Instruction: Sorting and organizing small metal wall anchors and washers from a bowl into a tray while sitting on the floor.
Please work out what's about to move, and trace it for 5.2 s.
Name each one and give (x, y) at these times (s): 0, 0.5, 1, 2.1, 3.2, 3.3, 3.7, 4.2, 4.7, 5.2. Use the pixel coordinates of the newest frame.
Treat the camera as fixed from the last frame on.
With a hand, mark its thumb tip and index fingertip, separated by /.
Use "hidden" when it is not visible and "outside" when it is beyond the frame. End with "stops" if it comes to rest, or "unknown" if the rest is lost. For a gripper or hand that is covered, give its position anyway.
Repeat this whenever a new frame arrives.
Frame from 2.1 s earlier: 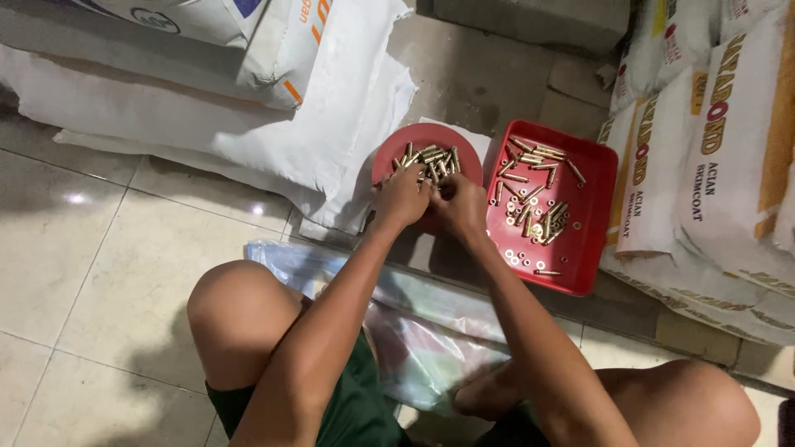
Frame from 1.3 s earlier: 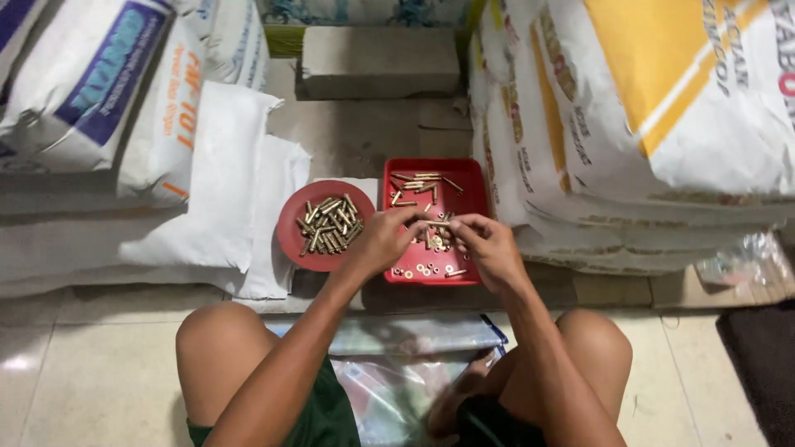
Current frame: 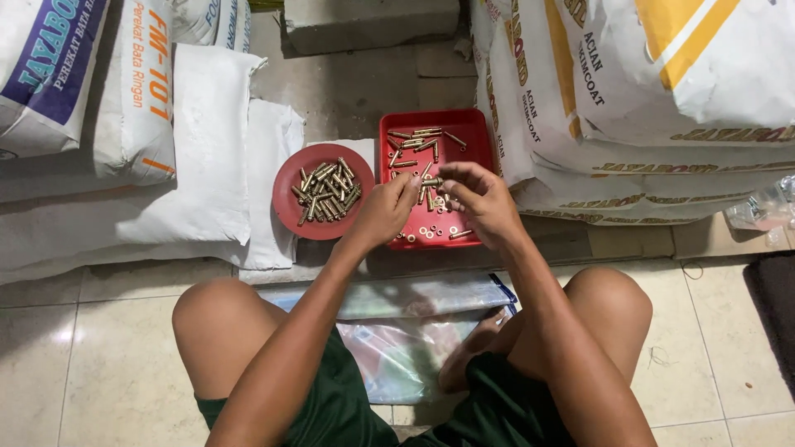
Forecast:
left hand: (416, 181)/(415, 200) (416, 188)/(424, 181) (419, 186)/(414, 202) (414, 197)/(423, 194) (410, 189)/(423, 181) (411, 190)/(422, 182) (415, 193)/(426, 187) (413, 186)/(418, 201) stops
right hand: (442, 182)/(441, 166) (451, 180)/(443, 189) (446, 186)/(443, 187) (451, 179)/(447, 190) (444, 179)/(449, 157) (448, 176)/(445, 190) (448, 177)/(447, 192) (443, 181)/(441, 171) (449, 181)/(450, 153) (447, 177)/(448, 154)

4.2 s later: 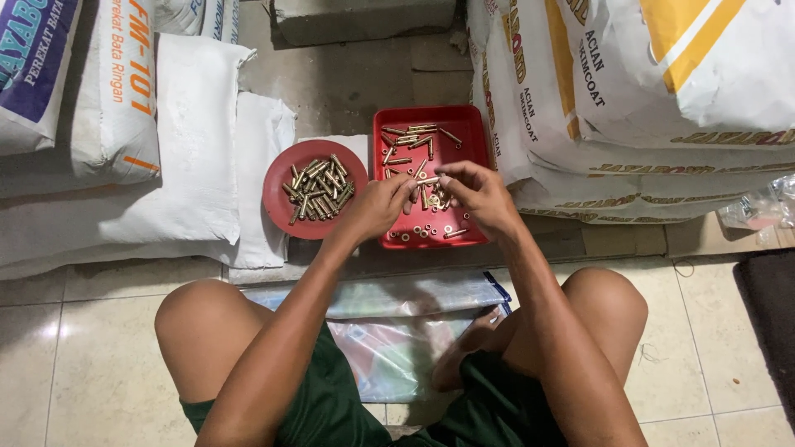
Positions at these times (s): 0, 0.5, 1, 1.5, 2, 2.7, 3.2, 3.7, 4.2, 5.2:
brass sleeve anchor bolt: hidden hidden hidden hidden hidden hidden hidden (375, 178) (418, 188) (422, 188)
left hand: (409, 185)/(414, 201) (410, 182)/(410, 204) (408, 182)/(410, 202) (415, 186)/(419, 167) (345, 213)/(344, 202) (279, 236)/(285, 228) (292, 217)/(291, 215) (357, 184)/(362, 184) (403, 179)/(397, 213) (406, 180)/(394, 210)
right hand: (440, 180)/(438, 170) (446, 180)/(447, 152) (444, 177)/(445, 152) (443, 177)/(445, 161) (397, 242)/(388, 227) (299, 220)/(299, 213) (309, 209)/(311, 200) (393, 172)/(398, 186) (431, 187)/(432, 182) (442, 182)/(435, 196)

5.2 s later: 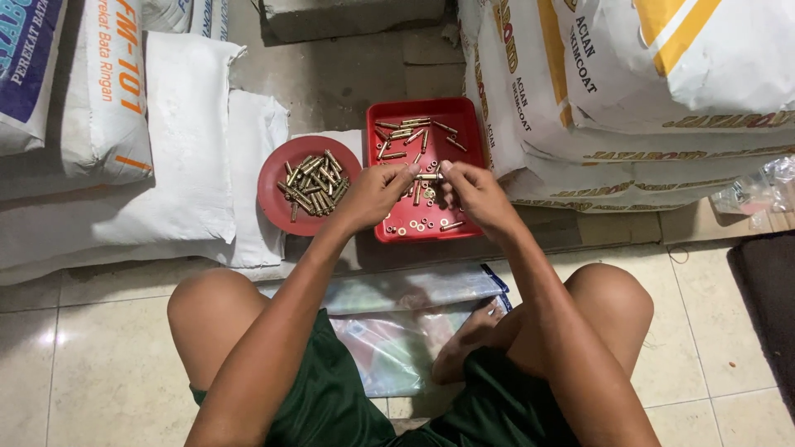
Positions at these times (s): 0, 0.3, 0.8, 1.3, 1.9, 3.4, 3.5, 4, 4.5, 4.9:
left hand: (411, 168)/(400, 199) (412, 174)/(403, 199) (412, 179)/(403, 195) (411, 176)/(398, 204) (412, 174)/(406, 197) (406, 181)/(407, 205) (417, 181)/(419, 174) (399, 226)/(400, 220) (301, 223)/(297, 220) (280, 227)/(279, 215)
right hand: (447, 170)/(440, 185) (436, 183)/(436, 173) (437, 172)/(440, 196) (437, 176)/(431, 188) (434, 175)/(431, 167) (428, 195)/(426, 179) (431, 179)/(434, 155) (410, 223)/(402, 209) (317, 228)/(318, 223) (290, 210)/(302, 210)

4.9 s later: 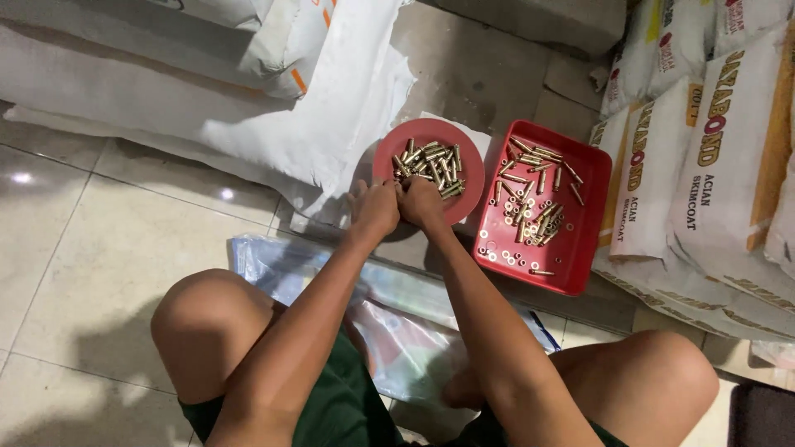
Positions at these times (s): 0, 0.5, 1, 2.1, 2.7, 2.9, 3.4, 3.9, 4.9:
brass sleeve anchor bolt: hidden hidden (588, 234) (612, 228) (603, 225) (594, 226) (602, 225) (603, 231) (599, 225)
left hand: (391, 203)/(389, 189) (430, 194)/(434, 183) (578, 245)/(584, 234) (607, 218)/(598, 243) (600, 216)/(582, 245) (591, 221)/(574, 247) (597, 227)/(586, 232) (605, 227)/(572, 246) (595, 224)/(565, 244)
right hand: (397, 187)/(403, 190) (438, 185)/(436, 195) (595, 210)/(583, 239) (624, 224)/(612, 236) (621, 219)/(602, 222) (604, 220)/(589, 235) (606, 230)/(602, 216) (613, 225)/(607, 249) (615, 228)/(614, 204)

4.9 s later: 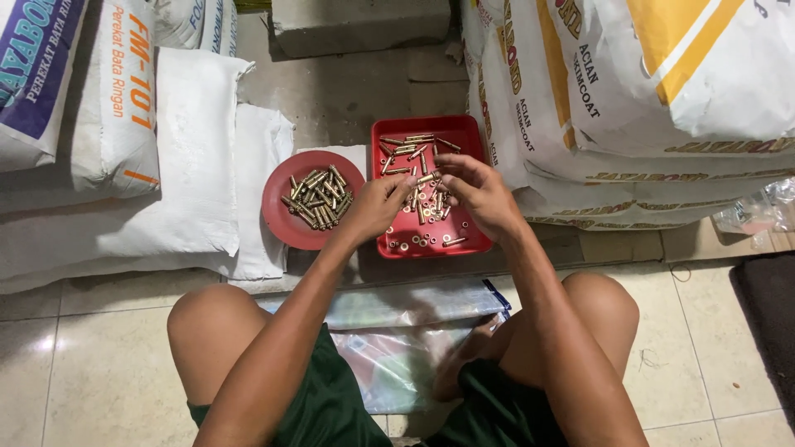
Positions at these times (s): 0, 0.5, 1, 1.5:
right hand: (442, 175)/(435, 156) (443, 168)/(439, 154) (445, 167)/(439, 180) (437, 177)/(431, 175)

